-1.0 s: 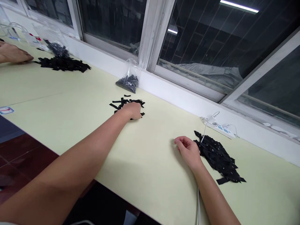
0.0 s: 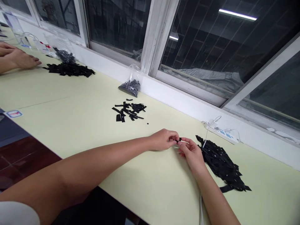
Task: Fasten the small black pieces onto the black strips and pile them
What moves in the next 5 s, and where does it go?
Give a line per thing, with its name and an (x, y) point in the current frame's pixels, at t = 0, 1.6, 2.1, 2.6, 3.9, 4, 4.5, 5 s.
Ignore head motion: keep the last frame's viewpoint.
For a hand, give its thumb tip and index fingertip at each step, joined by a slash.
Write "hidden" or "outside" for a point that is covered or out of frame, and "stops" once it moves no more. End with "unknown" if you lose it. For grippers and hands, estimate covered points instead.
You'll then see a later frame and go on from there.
black fabric strip: (179, 140) (171, 154) (171, 154) (171, 154) (176, 148) (177, 146) (177, 146) (181, 141)
left hand: (176, 143)/(178, 143) (200, 156)/(210, 157) unknown
right hand: (178, 142)/(180, 139) (180, 174)/(173, 163) (104, 222)/(80, 196) outside/(86, 205) (181, 146)/(180, 146) (180, 146)/(179, 147) (178, 147)/(177, 146) (182, 143)/(181, 146)

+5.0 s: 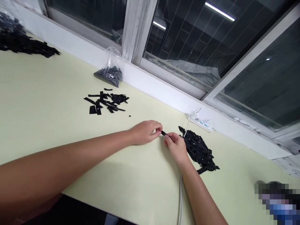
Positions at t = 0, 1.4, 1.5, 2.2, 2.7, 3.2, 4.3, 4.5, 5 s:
left hand: (160, 132)/(161, 133) (156, 137)/(156, 141) (156, 136)/(156, 140) (159, 131)/(160, 133) (158, 133)/(160, 134) (159, 136)/(162, 138) (158, 137)/(158, 140) stops
right hand: (165, 135)/(164, 139) (162, 141)/(157, 144) (162, 142)/(158, 145) (167, 137)/(163, 137) (167, 139)/(161, 135) (166, 137)/(161, 137) (163, 137)/(164, 142) (162, 137)/(165, 141) (162, 138)/(161, 140)

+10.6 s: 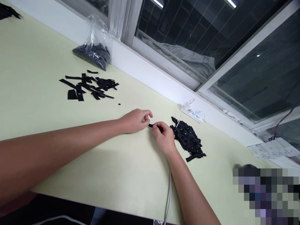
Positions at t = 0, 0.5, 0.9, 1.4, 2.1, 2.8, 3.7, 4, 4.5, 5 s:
black fabric strip: (152, 126) (154, 120) (160, 121) (160, 121) (159, 122) (152, 121) (155, 120) (153, 119) (152, 117) (153, 122)
left hand: (149, 121)/(151, 120) (149, 115)/(151, 116) (148, 115)/(152, 115) (153, 117)/(153, 118) (148, 121)/(148, 125) (155, 124)/(157, 121) (155, 123)/(155, 118) (155, 121)/(157, 121) (153, 118)/(156, 118) (153, 121)/(158, 123)
right hand: (154, 126)/(152, 127) (160, 123)/(157, 123) (161, 123)/(160, 120) (162, 122)/(161, 120) (162, 122)/(160, 121) (159, 124)/(156, 120) (161, 124)/(158, 119) (159, 126)/(159, 118) (160, 131)/(158, 131) (162, 122)/(162, 123)

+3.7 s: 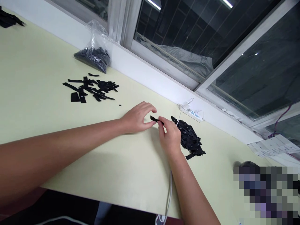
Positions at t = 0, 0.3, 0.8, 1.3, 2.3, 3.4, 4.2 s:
black fabric strip: (155, 119) (153, 119) (152, 116) (153, 122) (155, 126) stops
left hand: (155, 123)/(155, 118) (155, 121)/(157, 121) (153, 117)/(156, 118) (153, 120)/(158, 122) (154, 120)/(155, 125) (154, 121)/(157, 121) (154, 119)/(155, 120)
right hand: (161, 123)/(158, 118) (159, 125)/(159, 117) (160, 130)/(158, 131) (162, 122)/(162, 123) (161, 124)/(162, 124) (162, 123)/(162, 123) (157, 123)/(158, 123)

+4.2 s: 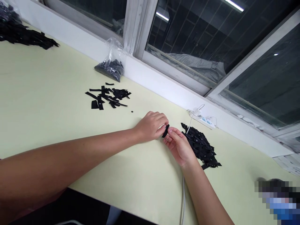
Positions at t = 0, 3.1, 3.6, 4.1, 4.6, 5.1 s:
black fabric strip: (166, 131) (162, 131) (162, 134) (162, 128) (160, 126) (162, 128)
left hand: (165, 125)/(166, 126) (166, 132)/(163, 133) (166, 133)/(164, 133) (166, 128)/(164, 129) (165, 130)/(165, 131) (166, 131)/(166, 132)

